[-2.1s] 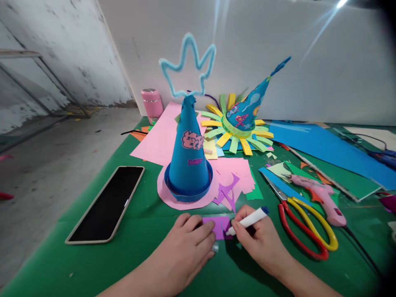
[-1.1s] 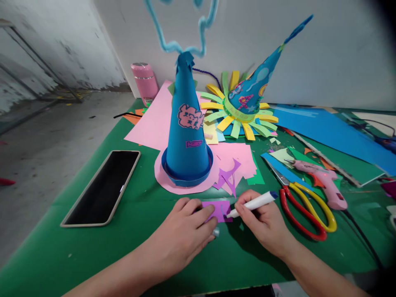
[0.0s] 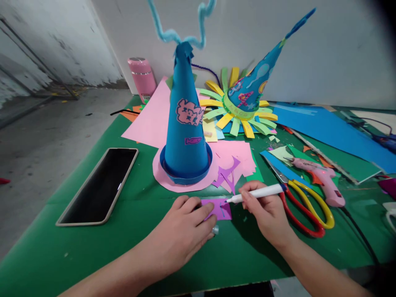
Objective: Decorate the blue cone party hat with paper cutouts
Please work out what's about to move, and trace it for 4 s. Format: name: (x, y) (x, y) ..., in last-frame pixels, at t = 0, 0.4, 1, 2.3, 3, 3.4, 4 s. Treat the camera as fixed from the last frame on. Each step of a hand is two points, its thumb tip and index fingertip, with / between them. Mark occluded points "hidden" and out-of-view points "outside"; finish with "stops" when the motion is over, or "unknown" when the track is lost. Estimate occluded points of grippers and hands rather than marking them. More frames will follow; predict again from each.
white marker with blue end: (256, 194) (250, 196) (248, 196) (245, 198) (244, 200) stops
right hand: (243, 192)/(242, 196) (236, 196)/(237, 200) (235, 197)/(235, 200) (232, 199)/(232, 201) (230, 202)/(231, 204) (230, 203)/(231, 206) (230, 205)/(232, 210)

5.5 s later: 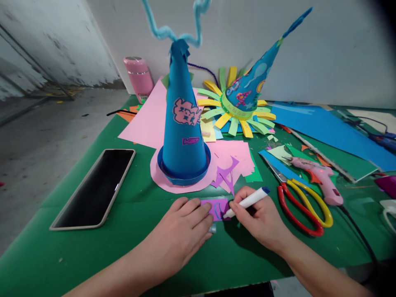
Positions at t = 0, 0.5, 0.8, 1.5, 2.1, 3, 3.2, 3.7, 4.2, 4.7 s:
white marker with blue end: (246, 202) (262, 189) (274, 191) (283, 196) (267, 197) (310, 181) (292, 180) (267, 193) (281, 177) (278, 169)
clear marker cap: (212, 229) (213, 228) (213, 228) (213, 229) (210, 228) (218, 193) (218, 196) (221, 203) (229, 177) (234, 166)
left hand: (213, 230)/(217, 219) (212, 230)/(217, 220) (210, 230)/(217, 220) (210, 231)/(218, 220) (205, 231)/(214, 218) (216, 200)/(222, 193) (214, 203)/(221, 194) (216, 210)/(222, 204) (219, 202)/(217, 174) (213, 191)/(216, 184)
right hand: (230, 205)/(237, 212) (248, 188)/(248, 191) (252, 190)/(249, 187) (251, 189)/(244, 186) (241, 191)/(235, 177) (272, 181)/(266, 184) (266, 186)/(262, 189) (245, 198)/(247, 198) (261, 175)/(258, 177) (264, 168)/(262, 166)

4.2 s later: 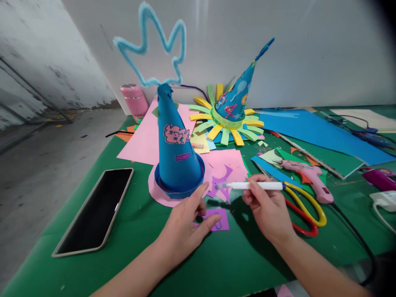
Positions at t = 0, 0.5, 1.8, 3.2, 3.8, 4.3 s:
white marker with blue end: (254, 186) (255, 177) (260, 185) (263, 177) (240, 181) (240, 181)
clear marker cap: (221, 186) (226, 176) (232, 190) (233, 179) (231, 165) (231, 165)
left hand: (215, 211)/(211, 185) (208, 202)/(211, 195) (229, 193)/(232, 192) (233, 187)/(228, 173) (209, 250)/(213, 232) (208, 248)/(212, 231)
right hand: (250, 182)/(248, 184) (253, 175)/(252, 173) (257, 182)/(253, 183) (262, 175)/(257, 176) (240, 202)/(229, 192) (220, 238)/(219, 213)

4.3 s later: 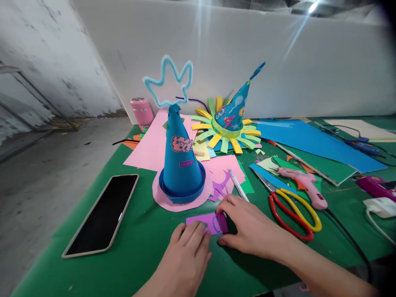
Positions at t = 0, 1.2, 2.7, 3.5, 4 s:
purple paper rectangle: (207, 224) (211, 228) (222, 198) (226, 200) (220, 198)
scissors with red and yellow handles: (283, 200) (283, 200) (280, 198) (281, 190) (260, 179)
left hand: (209, 250)/(213, 235) (199, 236)/(205, 239) (219, 190)/(218, 202) (223, 193)/(221, 203) (226, 200)/(223, 205)
right hand: (220, 241)/(219, 217) (232, 233)/(223, 220) (295, 208)/(292, 199) (260, 200)/(262, 201) (239, 186)/(246, 188)

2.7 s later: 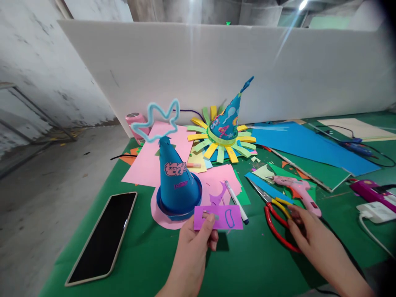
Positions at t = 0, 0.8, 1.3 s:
scissors with red and yellow handles: (277, 209) (272, 207) (251, 199)
left hand: (215, 212)/(214, 223) (218, 215)/(217, 224) (221, 222)/(219, 226)
right hand: (291, 219)/(289, 209) (255, 219)/(257, 217) (233, 207)/(241, 207)

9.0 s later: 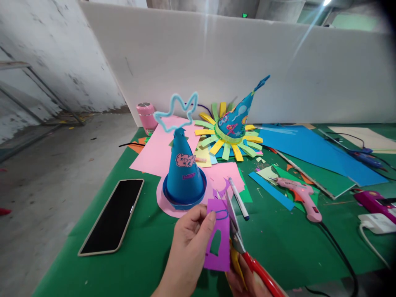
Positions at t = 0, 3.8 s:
purple paper rectangle: (217, 235) (206, 225)
left hand: (215, 213)/(212, 228) (193, 196)/(214, 210)

